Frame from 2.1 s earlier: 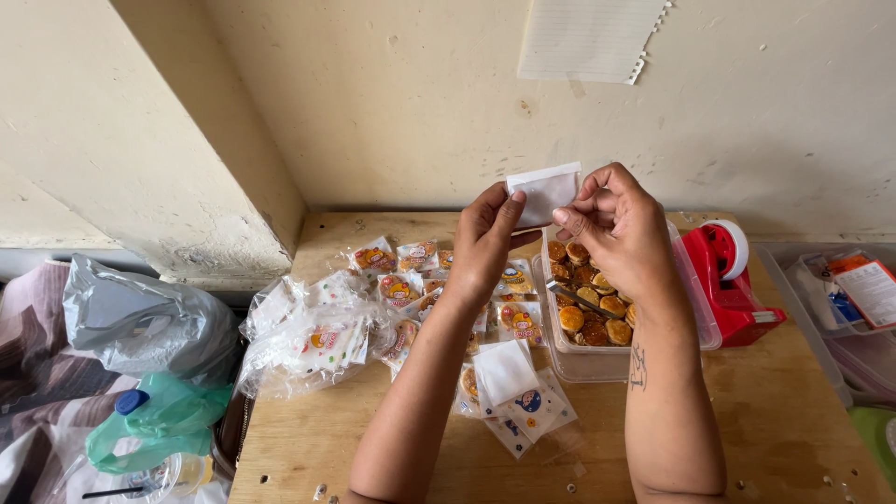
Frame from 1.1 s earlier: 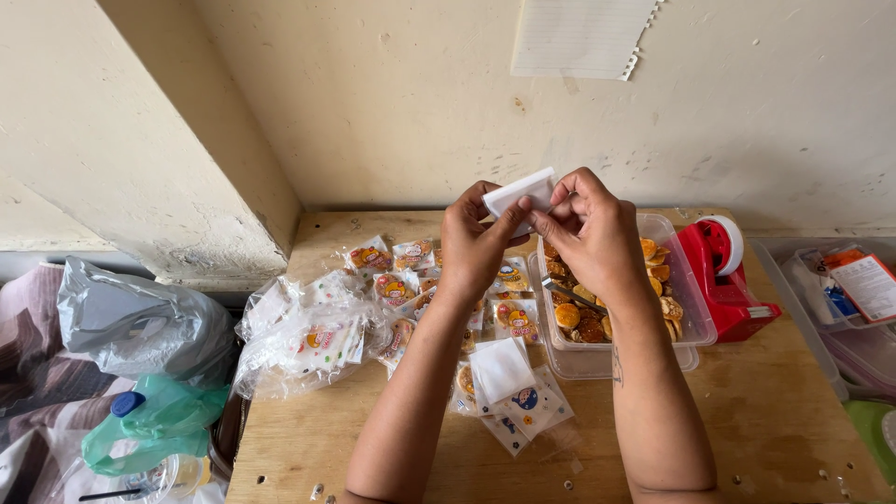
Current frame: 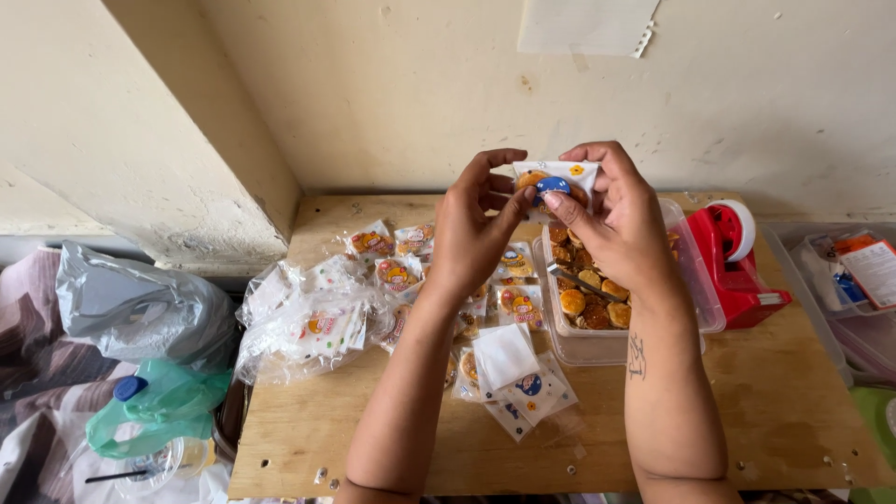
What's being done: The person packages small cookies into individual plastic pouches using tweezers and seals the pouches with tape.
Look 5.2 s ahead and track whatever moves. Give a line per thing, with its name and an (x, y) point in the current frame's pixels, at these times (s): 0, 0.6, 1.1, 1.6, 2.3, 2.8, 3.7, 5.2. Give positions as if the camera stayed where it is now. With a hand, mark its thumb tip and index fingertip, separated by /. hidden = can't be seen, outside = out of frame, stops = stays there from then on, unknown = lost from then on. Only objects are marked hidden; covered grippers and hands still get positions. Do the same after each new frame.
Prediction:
white cookie pouch with blue cartoon print: (554, 188) (450, 264) (443, 278) stops
white cookie pouch with yellow and blue cartoon print: (504, 356) (504, 356) (504, 356) (509, 341) (576, 229) (571, 227) (494, 197) (509, 200)
metal tweezers: (582, 284) (582, 284) (582, 284) (582, 284) hidden hidden (604, 275) (620, 252)
left hand: (529, 189)/(512, 150) (436, 242)/(441, 233) (439, 252)/(445, 250) (479, 228)/(483, 227) (531, 179)/(575, 190) (560, 219)/(572, 205) (489, 190)/(480, 201) (512, 189)/(501, 202)
right hand: (549, 198)/(563, 162) (461, 262)/(457, 243) (501, 337)/(500, 309) (505, 321)/(504, 315) (602, 199)/(597, 219) (593, 225)/(591, 214) (612, 269)/(623, 248) (629, 257)/(634, 262)

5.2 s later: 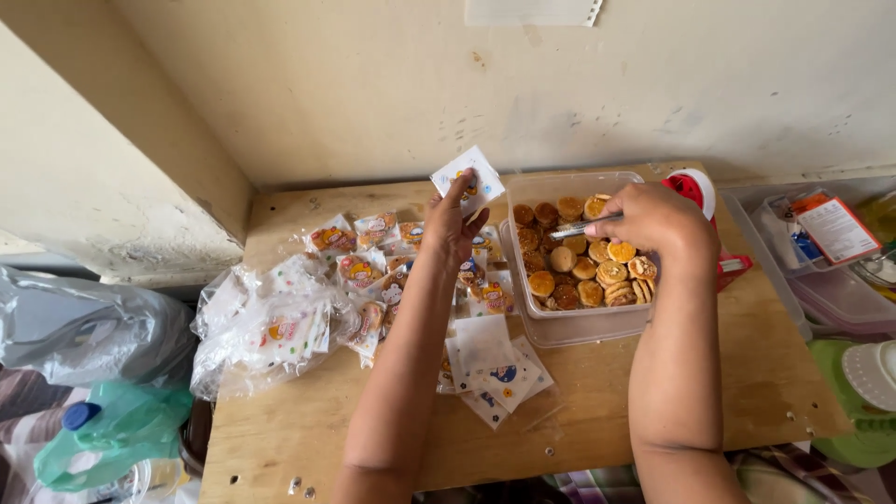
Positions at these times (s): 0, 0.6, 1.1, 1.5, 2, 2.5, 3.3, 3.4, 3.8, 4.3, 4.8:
white cookie pouch with yellow and blue cartoon print: (468, 179) (508, 196) (514, 201) (519, 207) (513, 199) (516, 195) (522, 211) (523, 214) (536, 208) (532, 204) (543, 203)
metal tweezers: (585, 225) (638, 221) (663, 184) (632, 188) (626, 183) (623, 191) (603, 199) (599, 199) (591, 210) (594, 205) (588, 199)
left hand: (473, 167)/(465, 182) (515, 184)/(509, 191) (521, 191)/(516, 195) (528, 195)/(522, 209) (512, 185)/(511, 197) (516, 183)/(514, 196) (526, 199)/(535, 211) (530, 196)/(532, 209) (536, 197)/(536, 207) (534, 193)/(541, 202) (543, 197)/(552, 204)
right hand: (594, 230)/(600, 235) (648, 216)/(673, 241) (657, 190)/(676, 191) (642, 193)/(643, 188) (631, 188)/(632, 179) (632, 200)/(632, 187) (616, 203)/(604, 189) (614, 210)/(601, 192) (597, 217)/(588, 195) (612, 212)/(609, 196) (602, 205)/(596, 188)

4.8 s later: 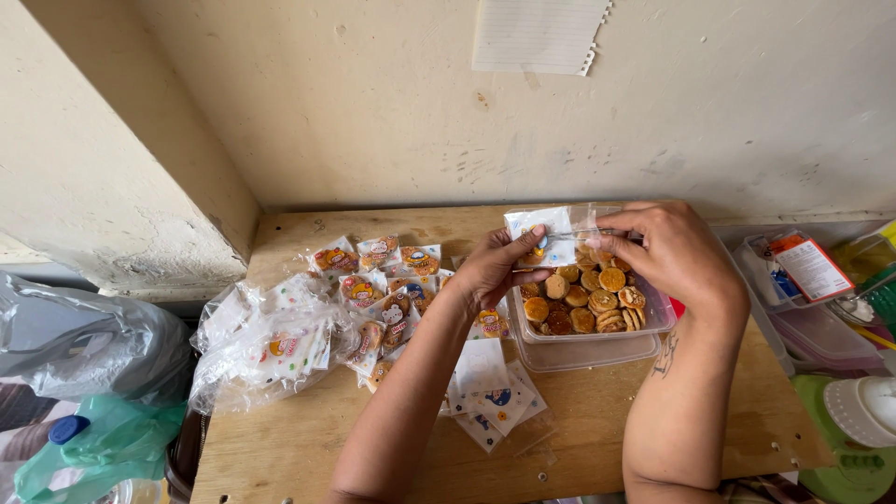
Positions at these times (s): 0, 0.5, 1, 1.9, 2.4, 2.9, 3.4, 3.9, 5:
metal tweezers: (584, 234) (589, 234) (642, 251) (623, 246) (634, 239) (637, 236) (608, 236) (602, 237) (623, 223)
left hand: (541, 231)/(549, 237) (534, 227)/(541, 233) (521, 234)/(531, 236) (519, 232)/(531, 236) (520, 231)/(531, 234) (523, 231)/(533, 235) (540, 236)/(545, 238) (553, 250)/(555, 244) (535, 234)/(535, 235)
right hand: (597, 240)/(591, 224) (602, 241)/(594, 226) (653, 247)/(675, 278) (627, 245)/(646, 259) (638, 238)/(646, 244) (643, 240)/(643, 241) (611, 237)/(616, 242) (606, 240)/(614, 250) (624, 225)/(637, 227)

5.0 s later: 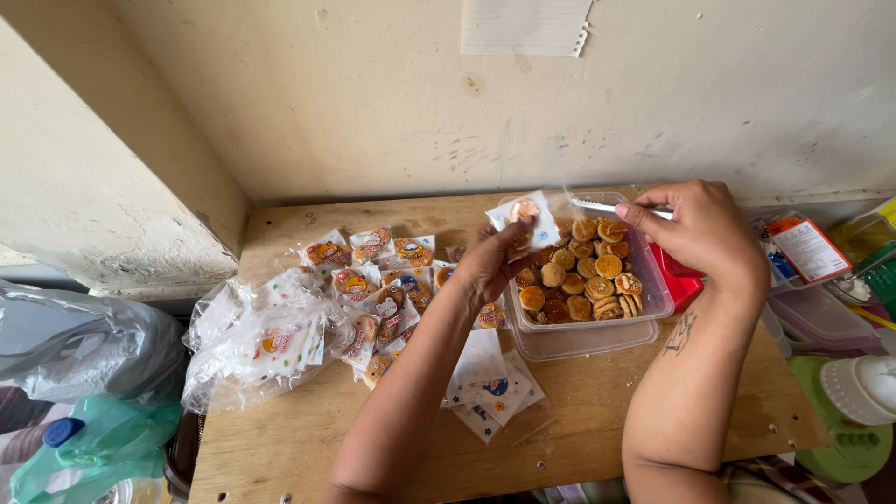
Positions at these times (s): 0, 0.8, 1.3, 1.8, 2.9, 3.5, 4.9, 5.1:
white cookie pouch with yellow and blue cartoon print: (524, 223) (496, 193) (507, 203) (528, 212) (532, 203) (530, 199) (533, 194) (540, 195)
metal tweezers: (617, 209) (554, 264) (515, 298) (540, 313) stops
left hand: (528, 222)/(529, 223) (499, 198)/(490, 194) (502, 192)/(499, 196) (519, 201)/(521, 200) (505, 193)/(507, 193) (505, 191)/(503, 203) (508, 188)/(514, 197) (517, 191)/(514, 203)
right hand: (618, 211)/(631, 212) (525, 287)/(541, 279) (522, 297)/(541, 274) (552, 209)/(558, 200) (555, 185)/(556, 167) (553, 188)/(543, 185) (550, 192)/(548, 179) (543, 201)/(542, 182)

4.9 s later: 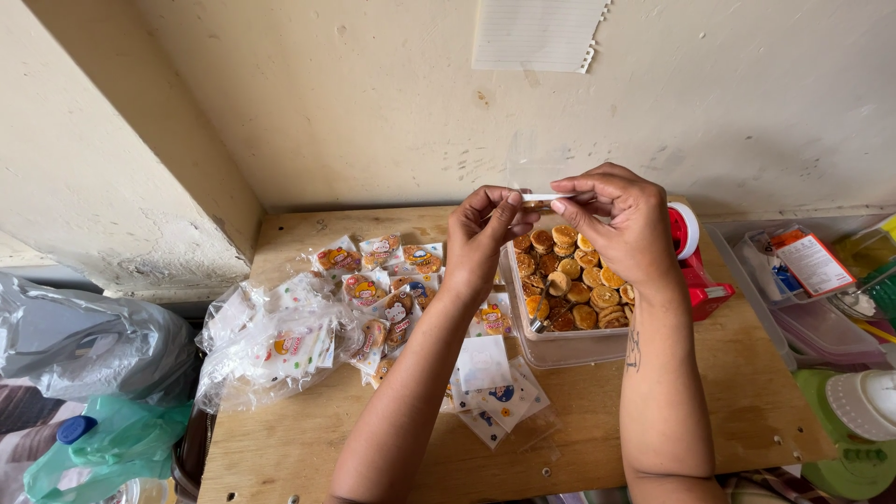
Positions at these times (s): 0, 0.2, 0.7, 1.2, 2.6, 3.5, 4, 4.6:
white cookie pouch with yellow and blue cartoon print: (542, 202) (549, 202) (539, 212) (532, 221) (546, 216) (543, 206) (535, 200) (531, 195)
left hand: (517, 195)/(523, 204) (526, 199)/(523, 210) (519, 206)/(507, 223) (503, 212)/(490, 206) (534, 209)/(552, 227) (537, 216)/(540, 210) (528, 211)/(533, 214) (522, 207)/(527, 211)
right hand: (559, 199)/(557, 187) (553, 208)/(551, 189) (551, 216)/(543, 201) (532, 231)/(537, 221) (568, 210)/(587, 168) (733, 210)/(731, 219) (689, 274)/(724, 280) (699, 276)/(712, 284)

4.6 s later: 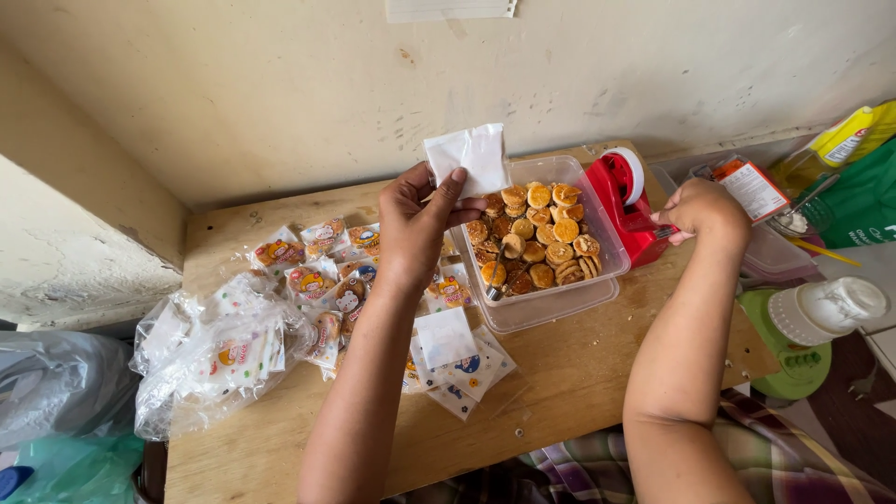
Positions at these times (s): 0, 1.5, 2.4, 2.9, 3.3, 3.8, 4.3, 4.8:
white cookie pouch with yellow and blue cartoon print: (468, 161) (468, 157) (465, 152) (451, 149) (454, 149) (450, 159) (447, 161) (431, 155)
left hand: (460, 174)/(467, 178) (461, 170)/(467, 178) (457, 167)/(465, 165) (446, 165)/(450, 156) (447, 165)/(452, 154) (462, 160)/(455, 165) (443, 159)/(440, 162) (423, 146)/(433, 154)
right hand: (649, 219)/(662, 225) (668, 227)/(666, 237) (656, 142)/(657, 146) (464, 164)/(474, 150) (458, 160)/(453, 156) (459, 180)/(458, 166) (465, 185)/(474, 164) (487, 167)/(505, 133)

